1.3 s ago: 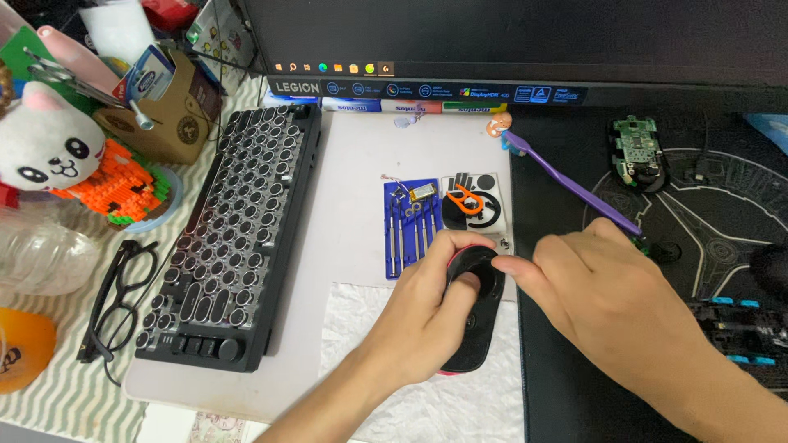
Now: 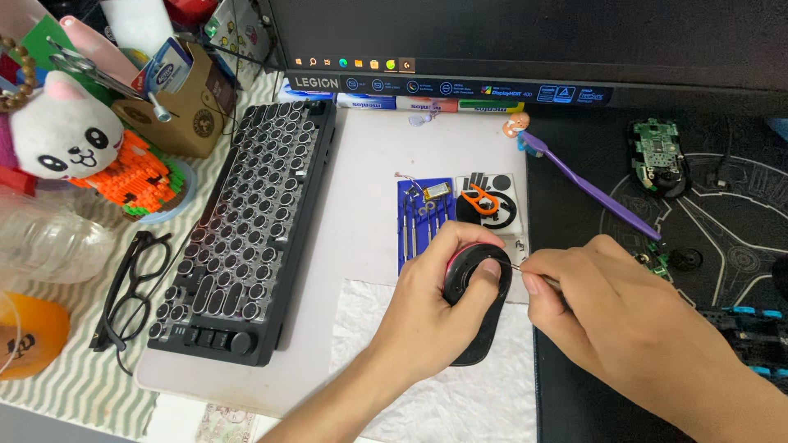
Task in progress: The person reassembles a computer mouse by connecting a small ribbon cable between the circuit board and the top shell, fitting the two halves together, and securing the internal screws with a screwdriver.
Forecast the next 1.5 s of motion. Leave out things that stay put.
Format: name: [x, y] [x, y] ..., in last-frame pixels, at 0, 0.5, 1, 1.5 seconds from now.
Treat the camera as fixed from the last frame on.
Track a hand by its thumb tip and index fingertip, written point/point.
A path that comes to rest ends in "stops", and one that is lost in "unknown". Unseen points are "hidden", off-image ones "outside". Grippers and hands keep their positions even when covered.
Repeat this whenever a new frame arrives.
small metal screwdriver: [542, 277] [516, 268] stops
right hand: [538, 287]/[536, 281] [537, 290]/[536, 290] [526, 284]/[581, 315] [537, 282]/[554, 296]

